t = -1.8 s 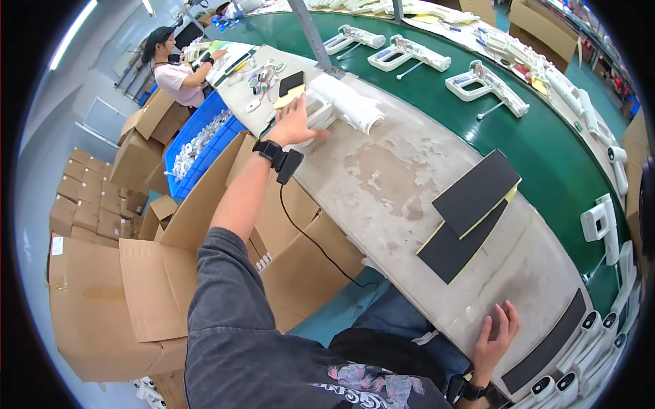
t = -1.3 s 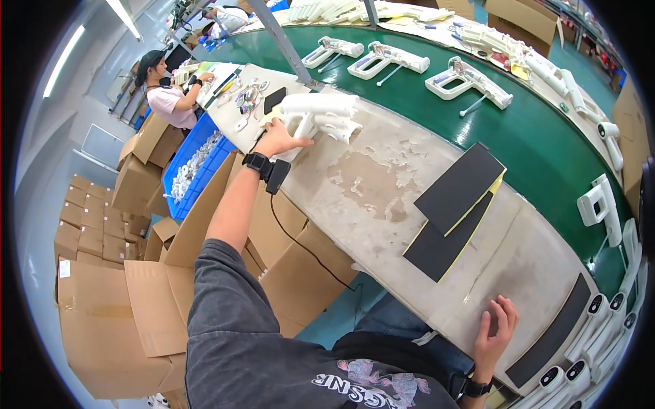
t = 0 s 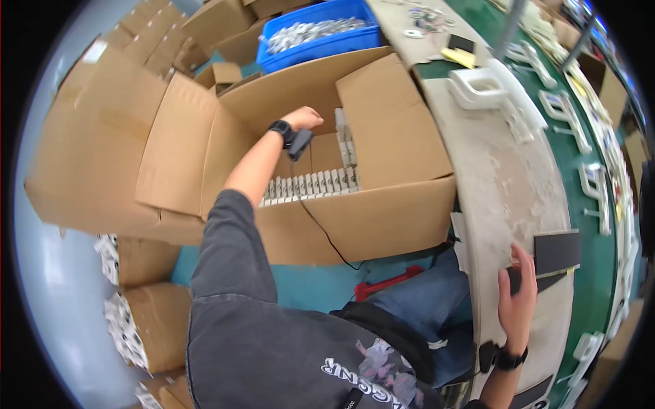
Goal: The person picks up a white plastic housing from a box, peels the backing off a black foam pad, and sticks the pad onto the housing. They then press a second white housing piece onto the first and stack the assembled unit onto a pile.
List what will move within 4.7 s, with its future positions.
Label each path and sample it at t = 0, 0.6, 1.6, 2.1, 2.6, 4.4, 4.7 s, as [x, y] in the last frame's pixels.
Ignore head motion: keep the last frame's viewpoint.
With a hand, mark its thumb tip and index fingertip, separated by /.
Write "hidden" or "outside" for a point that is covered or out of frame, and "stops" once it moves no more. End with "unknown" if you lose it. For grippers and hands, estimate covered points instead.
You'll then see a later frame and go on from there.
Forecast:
bunch of white plastic housings: [345, 138] [351, 151] [345, 143] [341, 146] [286, 134] [504, 174] [501, 170]
left hand: [327, 122]/[319, 122] [356, 141]/[355, 115] [340, 139]/[343, 125] [338, 132]/[328, 119] [267, 126]/[264, 128] [489, 180]/[469, 164] [501, 165]/[475, 146]
right hand: [508, 269]/[517, 247] [485, 218]/[497, 193] [486, 217]/[498, 193] [485, 214]/[497, 191] [476, 216]/[490, 190] [531, 200]/[516, 166] [529, 215]/[520, 167]

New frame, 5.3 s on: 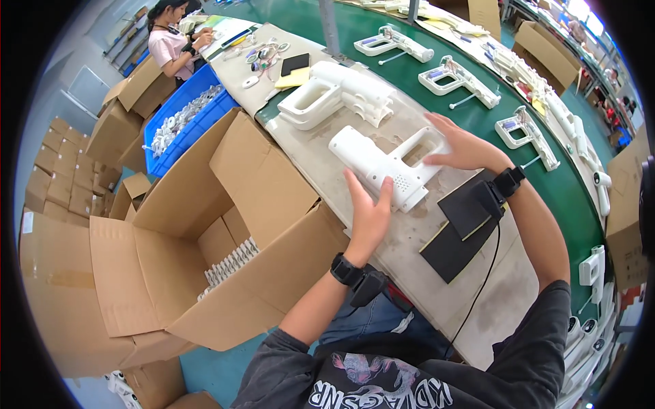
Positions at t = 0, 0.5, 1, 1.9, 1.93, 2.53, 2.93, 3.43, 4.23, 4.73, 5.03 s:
bunch of white plastic housings: [387, 167] [370, 135] [353, 123] [383, 125] stops
bunch of white plastic housings: hidden hidden hidden [250, 184] [250, 186] [256, 189] [249, 197] [248, 183] [182, 232] [281, 175] [367, 135]
left hand: [388, 179]/[348, 170] [370, 130]/[335, 133] [353, 121]/[326, 120] [272, 194]/[250, 186] [273, 192]/[249, 185] [257, 185]/[245, 185] [248, 197]/[248, 196] [267, 188]/[237, 191] [165, 229]/[175, 228] [208, 188]/[236, 168] [332, 127]/[340, 118]
right hand: [432, 162]/[422, 117] [406, 118]/[411, 106] [393, 115]/[393, 102] [393, 245]/[379, 245] [393, 246]/[380, 246] [397, 248]/[384, 248] [396, 249]/[384, 247] [391, 250]/[378, 247] [375, 260]/[362, 256] [390, 187]/[373, 162] [451, 113]/[426, 116]

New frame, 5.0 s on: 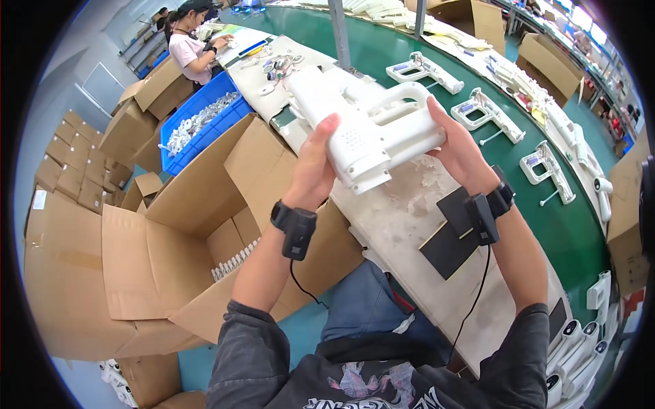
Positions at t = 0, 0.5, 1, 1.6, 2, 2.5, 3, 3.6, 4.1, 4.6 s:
bunch of white plastic housings: [360, 125] [336, 173] [292, 148] [329, 69] stops
left hand: [330, 115]/[339, 114] [301, 155]/[318, 151] [266, 92]/[285, 104] [272, 67]/[283, 71] [275, 73]/[285, 73] [273, 73]/[286, 74] [270, 75]/[279, 74] [275, 71]/[284, 81] stops
right hand: [428, 103]/[411, 111] [402, 145]/[385, 132] [304, 174]/[294, 160] [302, 68]/[327, 86] [306, 64]/[317, 76] [358, 46]/[350, 47] [385, 63]/[371, 71] [387, 58]/[378, 82] [397, 58]/[379, 76] [389, 57]/[377, 59]

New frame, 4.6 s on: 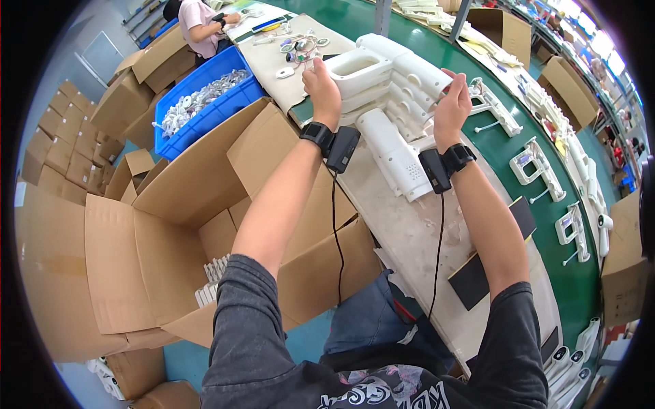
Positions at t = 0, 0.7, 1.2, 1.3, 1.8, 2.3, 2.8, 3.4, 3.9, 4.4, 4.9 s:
bunch of white plastic housings: hidden hidden [280, 175] [276, 181] [278, 174] [274, 182] [229, 211] [263, 215] [450, 214] [414, 160] [424, 152]
left hand: [314, 59]/[323, 68] [223, 194]/[222, 197] [308, 189]/[286, 182] [290, 192]/[266, 185] [282, 172]/[262, 162] [279, 174]/[263, 165] [204, 205]/[204, 207] [233, 296]/[191, 271] [335, 226]/[361, 190] [422, 164]/[383, 143] [383, 141]/[370, 136]
right hand: [460, 75]/[441, 72] [449, 227]/[438, 215] [432, 285]/[421, 270] [426, 287]/[417, 277] [439, 289]/[431, 284] [436, 290]/[425, 286] [416, 287]/[403, 284] [217, 268]/[213, 239] [480, 266]/[454, 240] [456, 177]/[441, 163] [478, 137]/[476, 125]

